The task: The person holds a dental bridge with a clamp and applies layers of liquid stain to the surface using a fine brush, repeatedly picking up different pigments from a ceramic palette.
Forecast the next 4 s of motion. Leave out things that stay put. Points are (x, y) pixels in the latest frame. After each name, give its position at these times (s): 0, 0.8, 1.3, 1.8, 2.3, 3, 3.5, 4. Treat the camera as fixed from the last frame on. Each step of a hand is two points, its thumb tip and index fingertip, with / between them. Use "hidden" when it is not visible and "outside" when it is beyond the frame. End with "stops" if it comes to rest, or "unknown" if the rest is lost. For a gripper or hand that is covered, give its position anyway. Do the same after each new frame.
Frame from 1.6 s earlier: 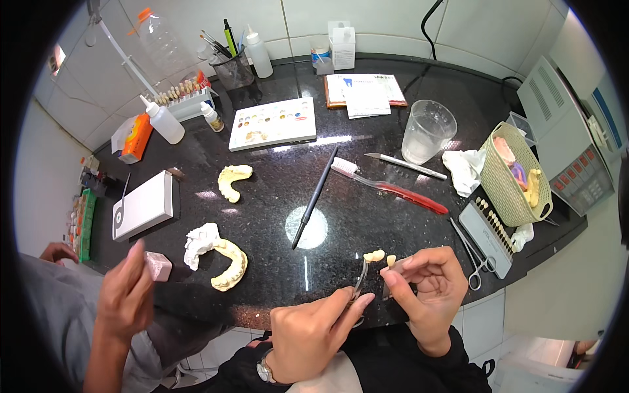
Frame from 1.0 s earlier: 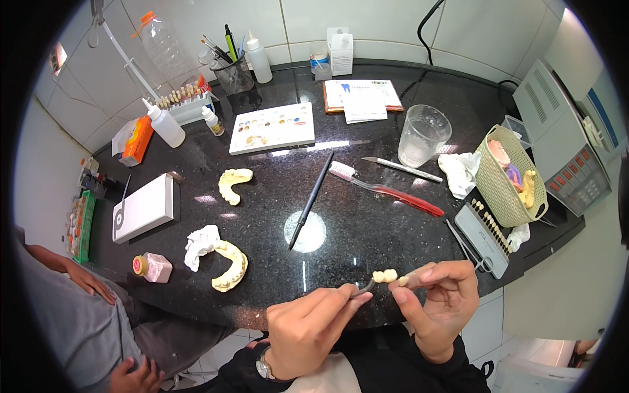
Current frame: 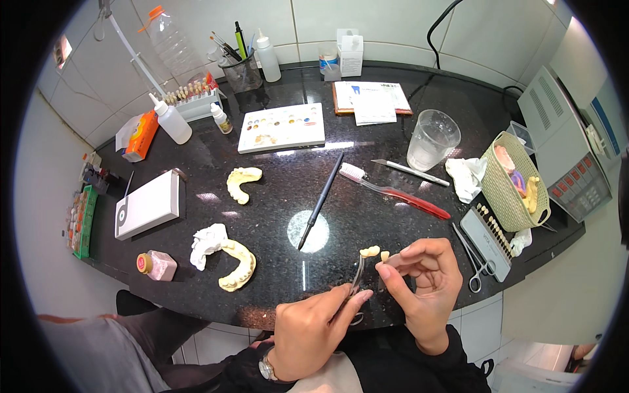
metal locking clamp: (355, 283) (355, 284) (354, 281) (327, 282) (302, 303) (247, 325) (249, 317) (242, 318)
ceramic dental bridge: (370, 252) (369, 251) (374, 261) (341, 234) (311, 255) (242, 281) (250, 273) (240, 271)
single tooth shade tab: (393, 258) (391, 256) (413, 260) (389, 266) stops
dark blue fine brush: (321, 200) (321, 200) (321, 200) (321, 200) (321, 200) (317, 211) (326, 197) (327, 127)
left hand: (365, 299)/(351, 294) (365, 299)/(350, 295) (357, 292)/(344, 284) (338, 287)/(332, 284) (316, 309)/(313, 310) (263, 327)/(267, 327) (262, 321)/(265, 317) (258, 324)/(259, 316)
right hand: (385, 271)/(408, 250) (381, 269)/(404, 248) (397, 271)/(421, 253) (388, 264)/(401, 255) (444, 250)/(451, 249) (310, 194)/(342, 189) (323, 195)/(340, 204) (319, 122)/(322, 136)

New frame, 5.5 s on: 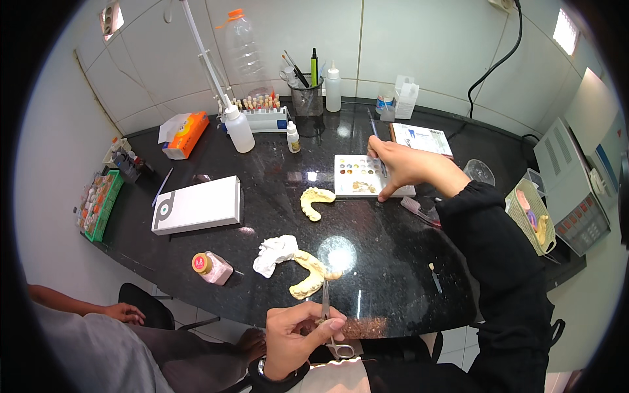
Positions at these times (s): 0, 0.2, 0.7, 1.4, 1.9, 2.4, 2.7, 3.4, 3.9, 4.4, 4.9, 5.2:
metal locking clamp: (325, 314) (326, 316) (331, 314) (336, 311) (375, 300) (369, 299) (369, 300) (371, 300) (373, 293) (380, 296) (385, 298) (386, 300)
ceramic dental bridge: (333, 275) (334, 276) (338, 275) (344, 270) (386, 262) (378, 267) (378, 267) (380, 270) (379, 263) (383, 267) (387, 271) (389, 273)
dark blue fine brush: (378, 145) (381, 151) (379, 177) (456, 225) (522, 222) (473, 211) (465, 213) (461, 210) (469, 211) (452, 275) (429, 294) (431, 295)
white ceramic stain palette: (371, 177) (376, 184) (374, 211) stops
left hand: (339, 320)/(338, 316) (340, 321)/(341, 317) (344, 321)/(345, 318) (351, 314)/(350, 313) (388, 302)/(384, 307) (382, 304)/(378, 305) (380, 305)/(378, 305) (379, 307)/(378, 307) (378, 298)/(382, 301) (386, 304)/(386, 307) stops
right hand: (384, 199)/(377, 158) (391, 207)/(381, 163) (392, 235)/(378, 185) (456, 250)/(453, 242) (542, 238)/(517, 214) (465, 206)/(452, 214) (451, 211)/(443, 217) (446, 208)/(439, 215) (480, 203)/(467, 210) (450, 276)/(443, 267) (418, 296)/(428, 287) (413, 297)/(427, 282)

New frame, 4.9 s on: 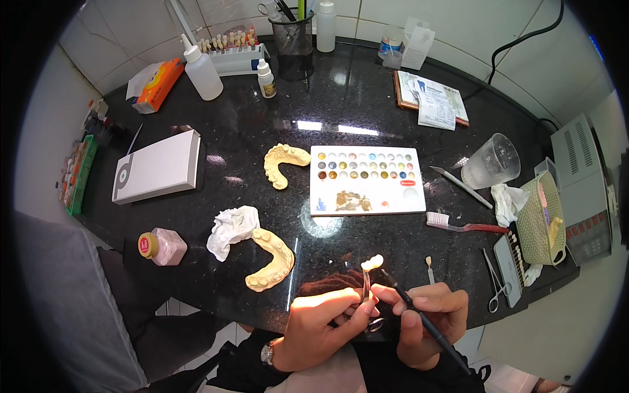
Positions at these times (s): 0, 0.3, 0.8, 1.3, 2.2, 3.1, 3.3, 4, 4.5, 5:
metal locking clamp: (366, 297) (367, 298) (367, 295) (369, 295) (369, 298) (371, 299) (369, 299) (380, 299) (383, 298) (385, 294)
ceramic dental bridge: (372, 262) (375, 264) (377, 261) (378, 262) (380, 267) (381, 268) (380, 268) (392, 274) stops
dark blue fine brush: (423, 318) (424, 318) (434, 313) (433, 312) (436, 315) (440, 317) (439, 321) (448, 333) (446, 340) (446, 333)
left hand: (370, 308)/(367, 303) (369, 309)/(371, 306) (365, 303)/(376, 299) (369, 305)/(380, 296) (369, 308)/(380, 299) (373, 308)/(381, 302) (376, 307)/(382, 300) (378, 314)/(378, 294) stops
right hand: (407, 315)/(422, 299) (401, 310)/(422, 294) (403, 298)/(420, 283) (402, 301)/(420, 284) (408, 307)/(423, 290) (411, 308)/(424, 288) (404, 311)/(418, 293) (439, 327)/(448, 307) (426, 330)/(442, 311) (429, 324)/(444, 306)

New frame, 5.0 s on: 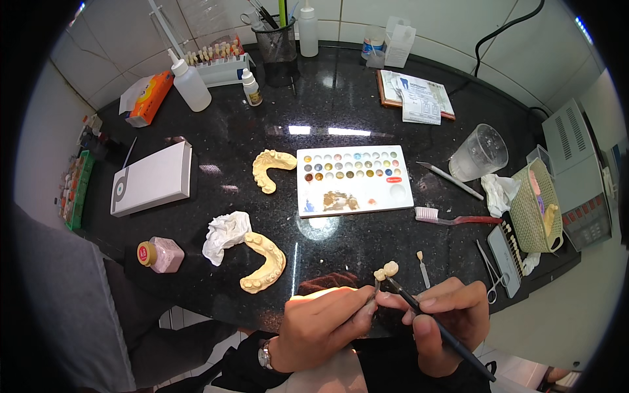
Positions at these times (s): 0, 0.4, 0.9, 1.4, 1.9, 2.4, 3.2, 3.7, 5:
metal locking clamp: (376, 290) (377, 289) (377, 290) (378, 291) (374, 293) (373, 295) (363, 292) (364, 295) (360, 297)
ceramic dental bridge: (386, 270) (387, 270) (387, 272) (386, 272) (383, 271) (382, 271) (372, 261) (375, 270) (374, 272)
dark blue fine brush: (437, 326) (437, 328) (440, 337) (444, 333) (436, 339) (439, 340) (495, 232) (462, 213) (455, 314)
left hand: (369, 309)/(370, 291) (369, 309)/(371, 290) (371, 310)/(371, 294) (373, 311)/(371, 293) (374, 311)/(375, 290) (375, 305)/(370, 303) (368, 304)/(370, 294) (367, 309)/(371, 296) (361, 309)/(365, 307)
right hand: (419, 317)/(435, 299) (415, 320)/(433, 304) (419, 326)/(435, 308) (423, 323)/(441, 304) (413, 324)/(427, 313) (411, 324)/(430, 309) (456, 218)/(455, 208) (423, 203)/(428, 202) (421, 309)/(436, 292)

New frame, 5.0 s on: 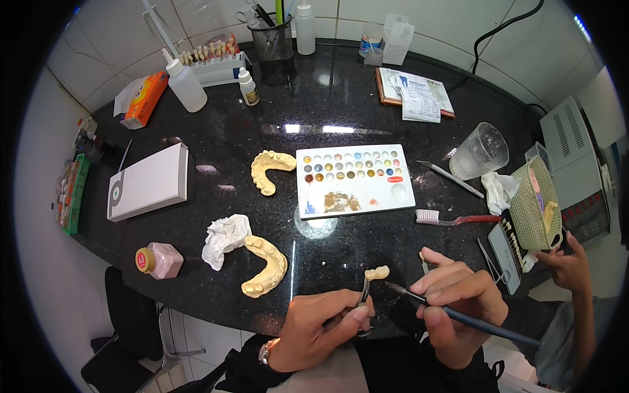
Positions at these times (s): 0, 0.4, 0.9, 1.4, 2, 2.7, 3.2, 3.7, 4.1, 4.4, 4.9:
metal locking clamp: (363, 299) (363, 299) (364, 299) (369, 304) (365, 318) (360, 314) (356, 313) stops
ceramic dental bridge: (376, 273) (377, 273) (377, 275) (384, 286) (382, 290) (370, 287) (365, 287) stops
dark blue fine brush: (460, 315) (462, 311) (462, 311) (471, 320) (476, 319) (437, 345) (440, 347) (442, 345) (442, 343) (441, 345) (442, 339)
left hand: (364, 311)/(368, 309) (365, 311)/(368, 307) (366, 311)/(369, 305) (370, 314)/(372, 303) (367, 321)/(371, 338) (356, 320)/(372, 328) (354, 319)/(363, 332) (351, 319)/(356, 336) (350, 315)/(357, 337) (345, 312)/(349, 337) (347, 308)/(350, 334)
right hand: (426, 311)/(440, 294) (432, 305)/(445, 292) (428, 306)/(440, 294) (442, 315)/(455, 302) (453, 316)/(465, 298) (419, 342)/(433, 317) (419, 343)/(433, 319) (416, 337)/(432, 319) (416, 335)/(431, 316) (410, 338)/(428, 316) (411, 333)/(428, 316)

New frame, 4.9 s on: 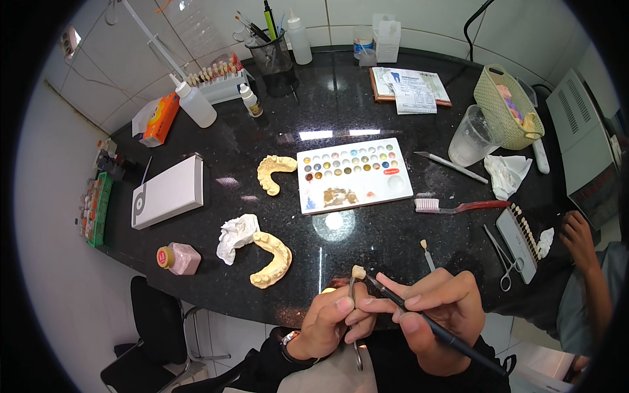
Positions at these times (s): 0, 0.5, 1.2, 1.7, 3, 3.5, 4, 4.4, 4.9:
metal locking clamp: (352, 297) (350, 296) (351, 297) (352, 298) (374, 295) (372, 293) (375, 295) (371, 305) (367, 291)
ceramic dental bridge: (359, 272) (356, 272) (358, 273) (360, 275) (378, 268) (377, 265) (373, 264) (384, 282) (366, 241)
dark blue fine brush: (432, 325) (429, 328) (430, 326) (432, 330) (439, 335) (432, 330) (431, 329) (485, 253) (468, 188)
left hand: (341, 294)/(349, 323) (341, 292)/(349, 322) (339, 294)/(346, 324) (342, 295)/(350, 325) (377, 304)/(384, 298) (377, 302)/(382, 291) (381, 308)/(385, 298) (374, 316)/(372, 323) (362, 285)/(374, 302)
right hand: (399, 318)/(417, 301) (392, 318)/(410, 302) (396, 320)/(415, 299) (401, 320)/(418, 302) (417, 328)/(437, 303) (400, 320)/(421, 305) (403, 321)/(422, 303) (464, 233)/(470, 223) (424, 184)/(423, 181)

